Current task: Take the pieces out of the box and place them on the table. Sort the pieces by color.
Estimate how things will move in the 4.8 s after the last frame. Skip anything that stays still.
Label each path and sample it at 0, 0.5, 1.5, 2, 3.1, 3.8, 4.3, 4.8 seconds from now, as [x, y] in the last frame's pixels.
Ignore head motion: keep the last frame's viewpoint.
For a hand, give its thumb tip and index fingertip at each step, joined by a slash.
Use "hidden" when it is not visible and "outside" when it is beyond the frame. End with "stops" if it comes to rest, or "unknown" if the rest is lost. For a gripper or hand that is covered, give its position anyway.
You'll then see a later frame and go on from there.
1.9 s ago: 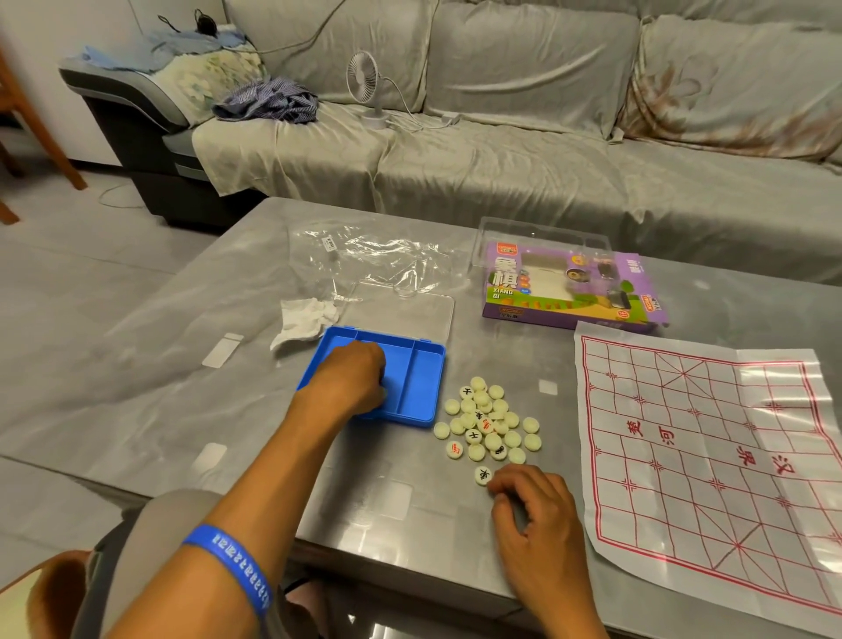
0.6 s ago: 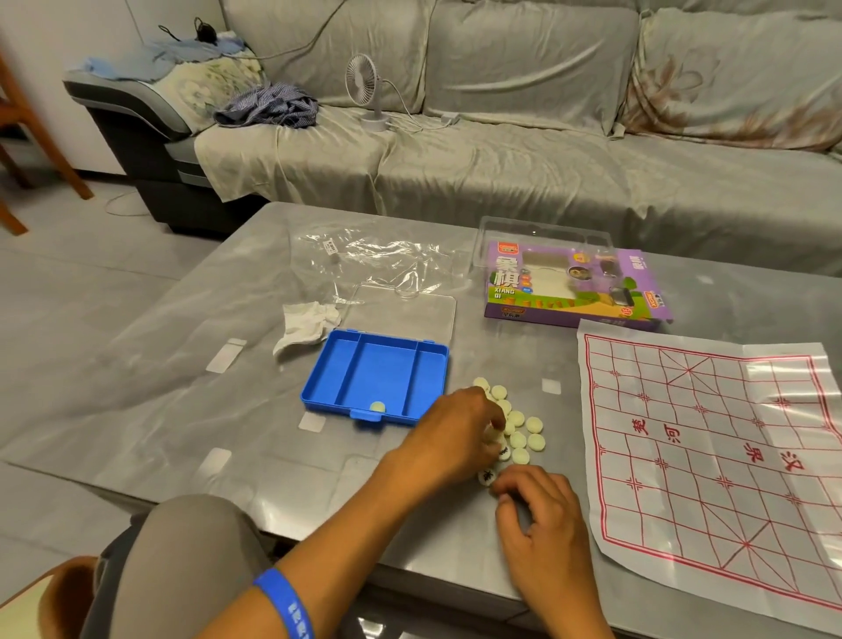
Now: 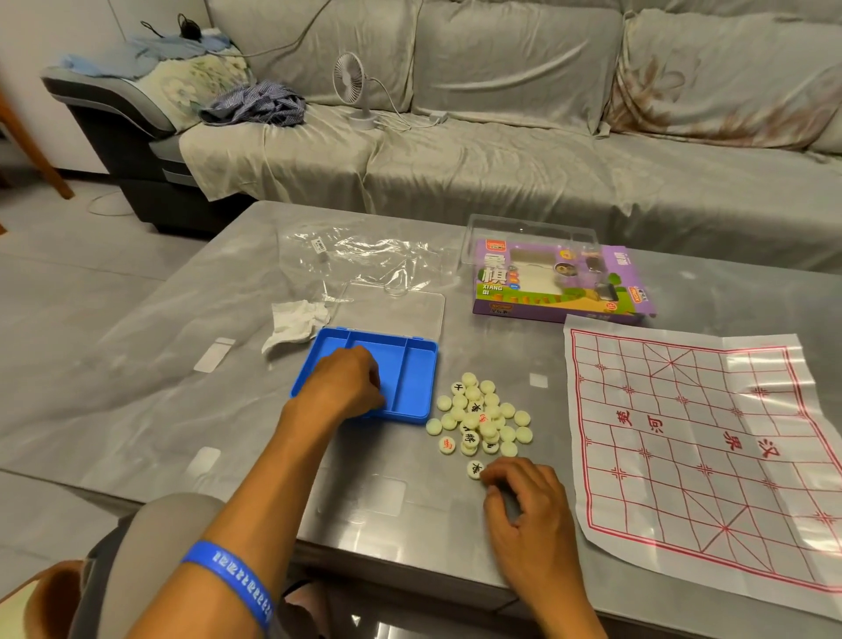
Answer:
round piece with black character: [475, 469] [475, 469] [479, 477] [467, 491] [467, 491] [467, 491] [470, 489] [479, 495]
round piece with black character: [470, 437] [470, 437] [470, 437] [469, 437] hidden [507, 505] stops
round piece with black character: hidden hidden hidden hidden hidden [476, 461] [487, 491] [501, 489]
left hand: [374, 397]/[374, 391] [465, 445]/[469, 433] [458, 457]/[448, 440] [445, 441]/[443, 415] [490, 451]/[479, 453] [469, 448]/[474, 437] [470, 484]/[474, 468] [457, 461]/[467, 448]
right hand: [488, 485]/[479, 478] [476, 489]/[475, 455] [479, 484]/[476, 467] [468, 453]/[475, 422] [503, 495]/[505, 480] [470, 470]/[475, 437] [480, 482]/[493, 473] [506, 444]/[514, 440]

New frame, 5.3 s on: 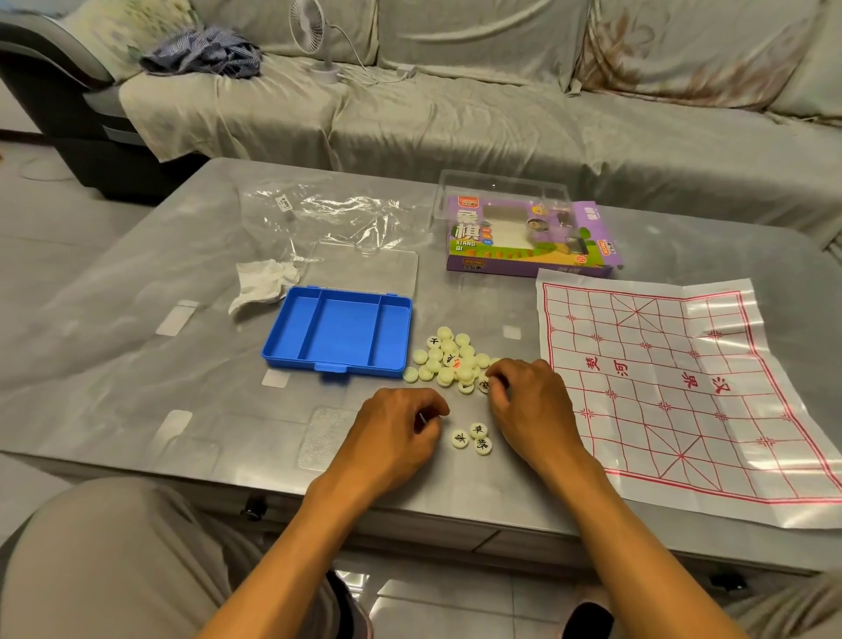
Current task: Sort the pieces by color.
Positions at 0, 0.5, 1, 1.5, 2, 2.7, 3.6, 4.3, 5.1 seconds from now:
blue plastic box with clear lid: [338, 332] [338, 332] [338, 332] [338, 332] [338, 332] [326, 318] stops
round piece with black character: [484, 385] [478, 413] [469, 414] [459, 416] stops
round piece with red character: hidden hidden hidden hidden hidden hidden hidden [413, 408] [393, 396]
left hand: [442, 412]/[451, 403] [436, 411]/[441, 396] [470, 441]/[468, 424] [424, 397]/[428, 381] [383, 373]/[384, 361] [362, 354]/[350, 343] [380, 365]/[384, 353] [397, 385]/[398, 368] [401, 391]/[400, 376]
right hand: [496, 372]/[492, 375] [482, 401]/[474, 404] [456, 385]/[459, 366] [460, 398]/[461, 376] [452, 363]/[449, 355] [448, 384]/[437, 385] [441, 359]/[440, 359] [418, 393]/[411, 394] [443, 360]/[433, 344]

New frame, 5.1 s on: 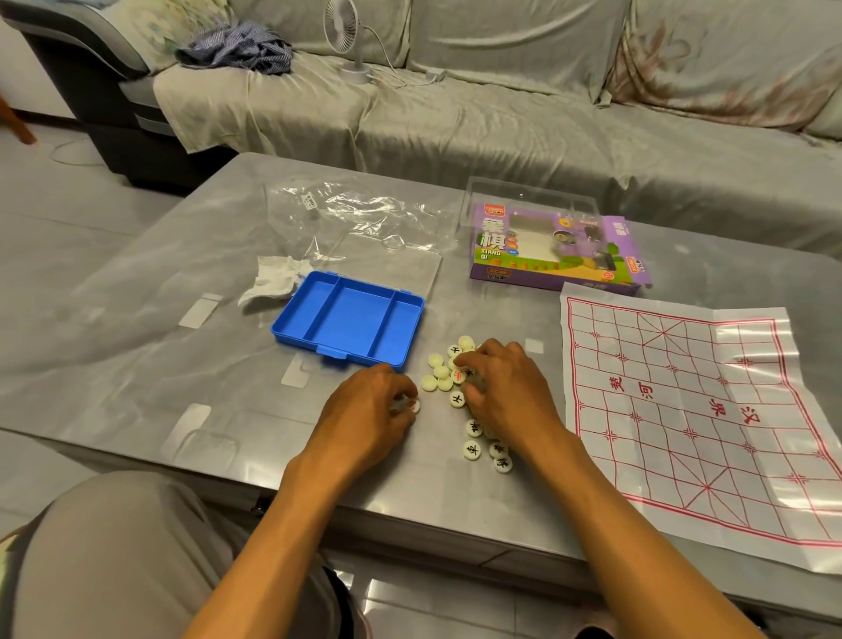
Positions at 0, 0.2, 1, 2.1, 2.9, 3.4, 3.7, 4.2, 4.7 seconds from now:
round piece with red character: hidden hidden hidden [458, 399] [458, 399] [469, 389] [463, 390] [380, 428] [387, 422]
left hand: [421, 400]/[420, 384] [414, 398]/[414, 384] [378, 416]/[398, 371] [403, 413]/[399, 370] [391, 391]/[400, 359] [408, 393]/[418, 369] [403, 392]/[421, 369] [345, 380]/[373, 357] [395, 410]/[399, 382]
right hand: [464, 371]/[455, 354] [461, 373]/[455, 358] [483, 385]/[475, 371] [466, 377]/[472, 372] [454, 406]/[459, 387] [476, 380]/[466, 372] [464, 382]/[459, 376] [382, 418]/[382, 414] [416, 416]/[415, 413]

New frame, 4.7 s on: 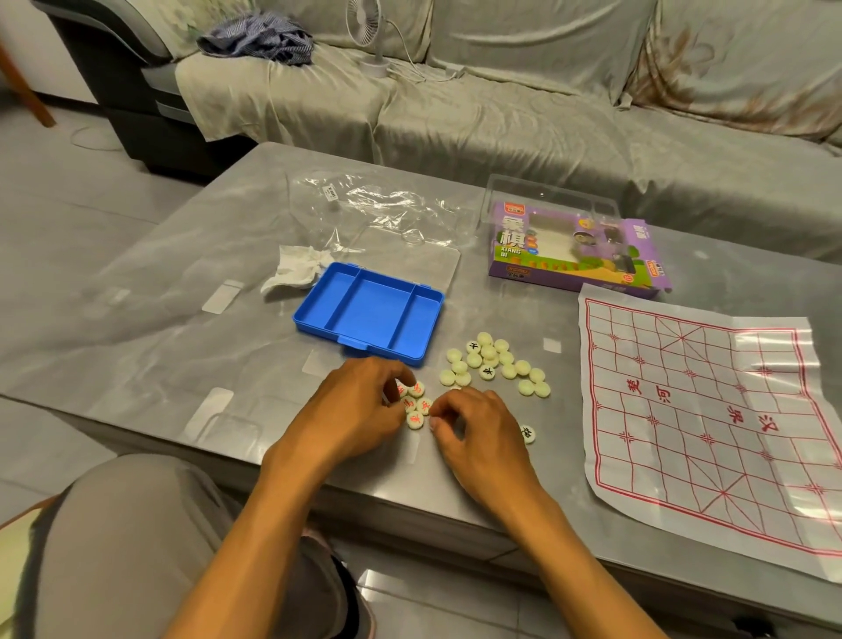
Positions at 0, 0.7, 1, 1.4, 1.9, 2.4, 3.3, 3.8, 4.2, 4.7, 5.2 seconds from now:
round piece with black character: hidden [476, 410] [492, 421] hidden hidden hidden hidden hidden hidden hidden hidden
round piece with black character: hidden hidden hidden hidden hidden hidden [467, 404] [487, 430] stops
left hand: [416, 402]/[420, 374] [429, 407]/[426, 390] [441, 391]/[436, 380] [396, 370]/[397, 364] [428, 385]/[424, 380] [406, 374]/[416, 367] [384, 366]/[402, 343] [392, 368]/[410, 349] [380, 364]/[399, 343] [399, 367]/[415, 349] [398, 368]/[414, 349]
right hand: [436, 409]/[434, 406] [472, 406]/[482, 401] [496, 395]/[495, 377] [484, 380]/[486, 380] [478, 381]/[479, 368] [466, 379]/[475, 366] [467, 399]/[470, 371] [478, 419]/[481, 402] [441, 373]/[440, 358] [470, 379]/[474, 374] [472, 375]/[468, 374]

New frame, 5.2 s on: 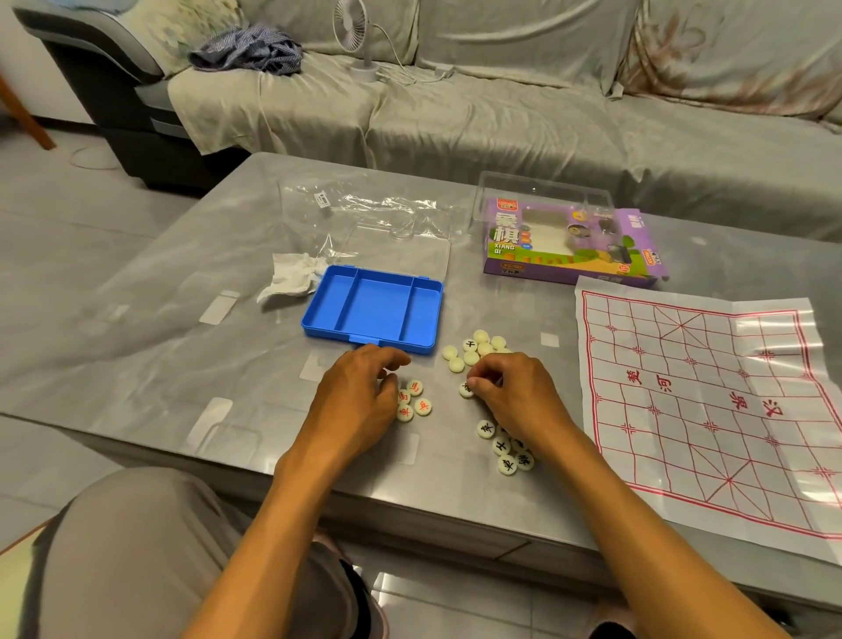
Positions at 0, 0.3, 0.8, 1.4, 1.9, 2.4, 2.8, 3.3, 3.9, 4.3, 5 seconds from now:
round piece with black character: hidden hidden hidden hidden hidden hidden [479, 366] [485, 374] [469, 391] hidden hidden
right hand: [469, 373]/[464, 373] [480, 389]/[470, 392] [453, 362]/[453, 352] [464, 362]/[459, 359] [464, 371]/[449, 375] [464, 354]/[462, 340] [473, 365]/[476, 358] [481, 375]/[485, 371] [479, 389]/[472, 377] [478, 398]/[476, 394] [476, 346]/[472, 355]

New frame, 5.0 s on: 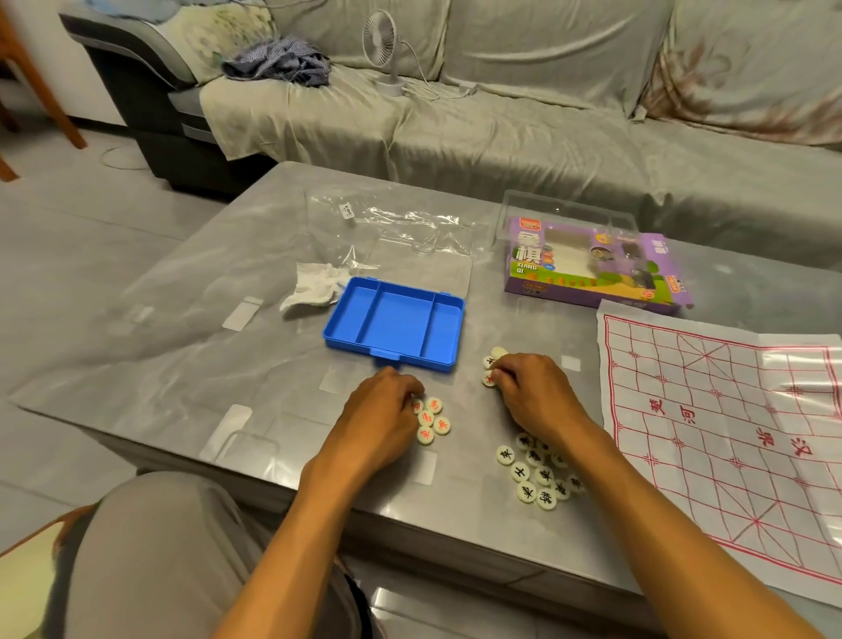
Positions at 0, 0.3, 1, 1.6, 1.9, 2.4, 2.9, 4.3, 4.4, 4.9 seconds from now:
round piece with black character: [488, 362] [488, 362] [489, 360] [499, 405] [504, 430] stops
round piece with red character: hidden hidden hidden [509, 371] [509, 371] [502, 373] [468, 400] hidden hidden hidden
round piece with red character: hidden hidden hidden [507, 339] [507, 339] [507, 339] [507, 339] [438, 397] stops
left hand: [411, 391]/[426, 379] [410, 397]/[426, 379] [408, 389]/[417, 372] [400, 383]/[413, 370] [415, 389]/[423, 378] [417, 391]/[424, 378] [416, 387]/[425, 375] [400, 385]/[422, 356] stops
right hand: [497, 366]/[492, 375] [499, 368]/[494, 372] [502, 367]/[492, 345] [490, 411]/[489, 406] [514, 369]/[515, 348] [506, 357]/[501, 359] [468, 386]/[469, 387] [434, 390]/[432, 376] [444, 378]/[437, 365] [520, 349]/[522, 335]

